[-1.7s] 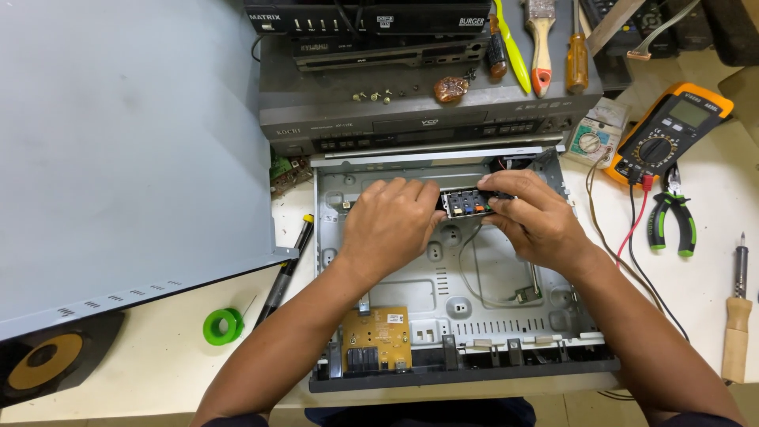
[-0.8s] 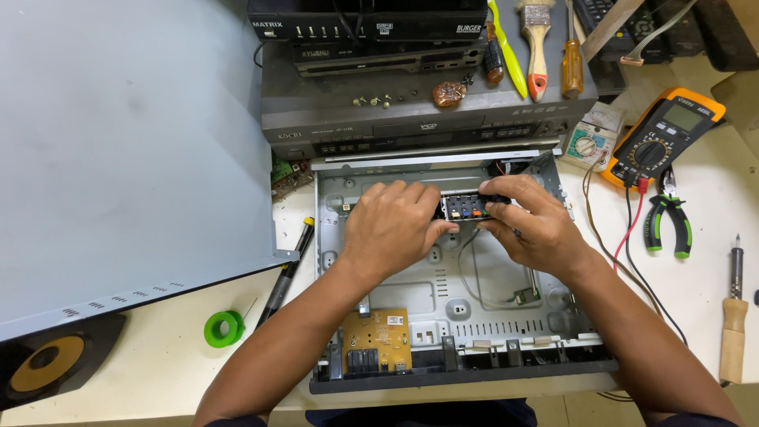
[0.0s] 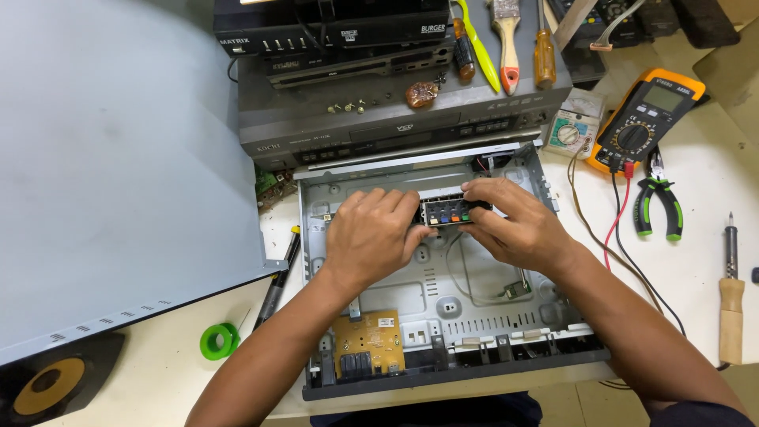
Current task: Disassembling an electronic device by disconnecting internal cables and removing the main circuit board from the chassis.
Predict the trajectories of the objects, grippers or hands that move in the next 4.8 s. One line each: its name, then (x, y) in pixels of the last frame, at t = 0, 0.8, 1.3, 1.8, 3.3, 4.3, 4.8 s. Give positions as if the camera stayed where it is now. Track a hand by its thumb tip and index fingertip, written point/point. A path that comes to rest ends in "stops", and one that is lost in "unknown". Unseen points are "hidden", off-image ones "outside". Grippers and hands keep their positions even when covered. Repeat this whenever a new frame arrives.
black speaker terminal block with colored tabs: (453, 212) (451, 224) (446, 228) (443, 231) (448, 241) (442, 215) (441, 202)
left hand: (433, 228)/(414, 199) (427, 240)/(420, 201) (428, 240)/(415, 207) (426, 241)/(414, 209) (414, 222)/(410, 207) (405, 220)/(407, 180) (407, 217)/(406, 178)
right hand: (460, 220)/(471, 218) (459, 227)/(469, 228) (457, 234)/(469, 234) (452, 233)/(464, 234) (454, 239)/(462, 237) (453, 222)/(449, 201) (451, 212)/(447, 190)

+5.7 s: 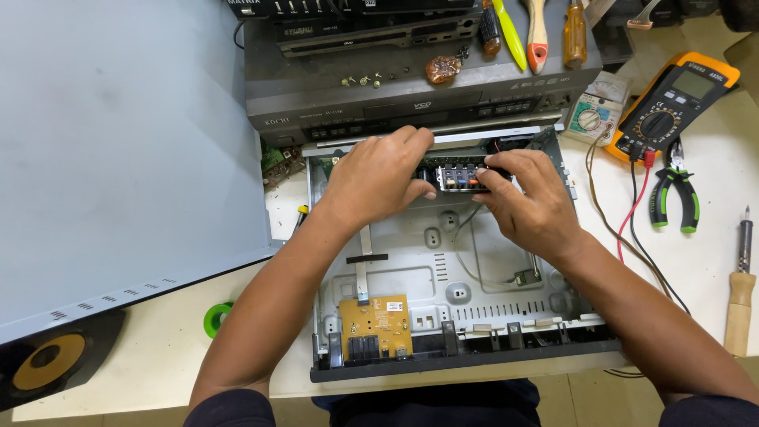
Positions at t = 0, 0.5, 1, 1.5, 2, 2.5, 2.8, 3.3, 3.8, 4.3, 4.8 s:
black speaker terminal block with colored tabs: (467, 178) (474, 181) (474, 190) (466, 187) (466, 177) (471, 180) (470, 185) (472, 190) (470, 191) (468, 193) (468, 199)
green main circuit board with RCA jacks: (434, 164) (433, 164) (433, 166) (433, 166) (446, 162) (447, 161) (447, 167) (448, 172) (445, 174) (443, 177) (443, 182)
left hand: (425, 192)/(426, 145) (432, 199)/(428, 149) (437, 203)/(427, 151) (429, 198)/(427, 151) (451, 193)/(442, 161) (448, 198)/(435, 170) (450, 204)/(439, 173) (454, 208)/(441, 179) (452, 204)/(438, 178) (449, 207)/(437, 181) (450, 213)/(436, 188)
right hand: (475, 191)/(476, 171) (477, 190)/(484, 182) (488, 186)/(494, 202) (477, 185)/(484, 197) (476, 184)/(483, 182) (492, 190)/(512, 172) (498, 194)/(509, 179) (494, 198)/(509, 184) (494, 199)/(507, 182) (493, 200)/(504, 178) (491, 205)/(503, 185)

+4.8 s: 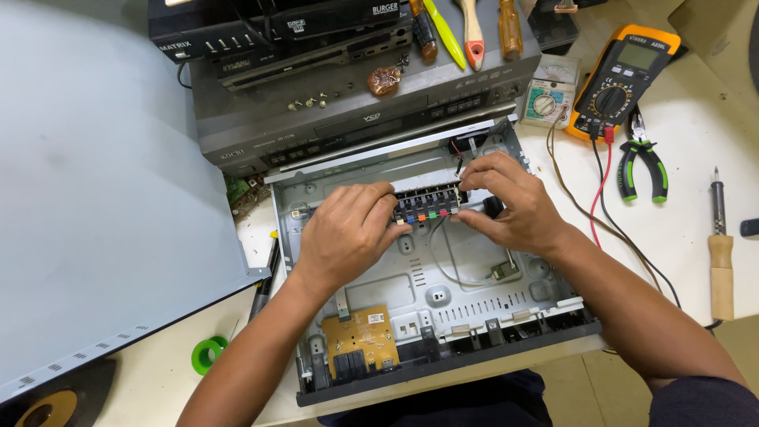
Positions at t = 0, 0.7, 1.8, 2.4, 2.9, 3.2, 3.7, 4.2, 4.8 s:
black speaker terminal block with colored tabs: (427, 206) (428, 209) (431, 216) (432, 217) (430, 215) (428, 215) (427, 210) (416, 168) (414, 167)
left hand: (410, 223)/(393, 200) (414, 230)/(395, 204) (419, 241)/(398, 212) (422, 244)/(399, 217) (417, 236)/(397, 212) (415, 233)/(397, 210) (411, 228)/(397, 208) (390, 169)/(380, 156) (395, 166)/(386, 145)
right hand: (452, 208)/(460, 188) (455, 212)/(459, 191) (457, 210)/(463, 193) (458, 212)/(463, 194) (459, 210)/(462, 194) (457, 212)/(460, 192) (457, 212)/(462, 193) (458, 188)/(459, 168) (461, 176)/(459, 155)

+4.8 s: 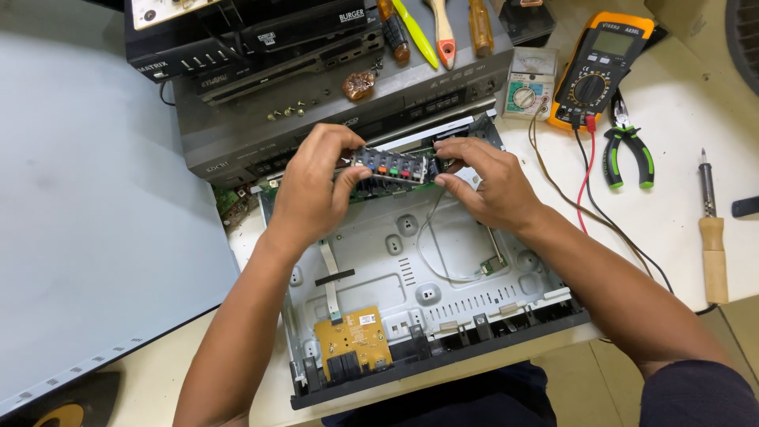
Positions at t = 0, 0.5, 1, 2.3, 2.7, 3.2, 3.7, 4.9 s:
black speaker terminal block with colored tabs: (389, 166) (404, 182) (404, 188) (397, 193) stops
green main circuit board with RCA jacks: (379, 186) (383, 170) (378, 174) (371, 179) stops
left hand: (370, 167)/(359, 147) (390, 194)/(375, 168) (389, 203)/(375, 182) (382, 207)/(369, 189) (382, 206)/(367, 187) (378, 204)/(366, 185) (378, 202)/(364, 183) (383, 209)/(367, 192)
right hand: (439, 172)/(435, 151) (435, 181)/(435, 162) (431, 187)/(432, 164) (426, 196)/(429, 176) stops

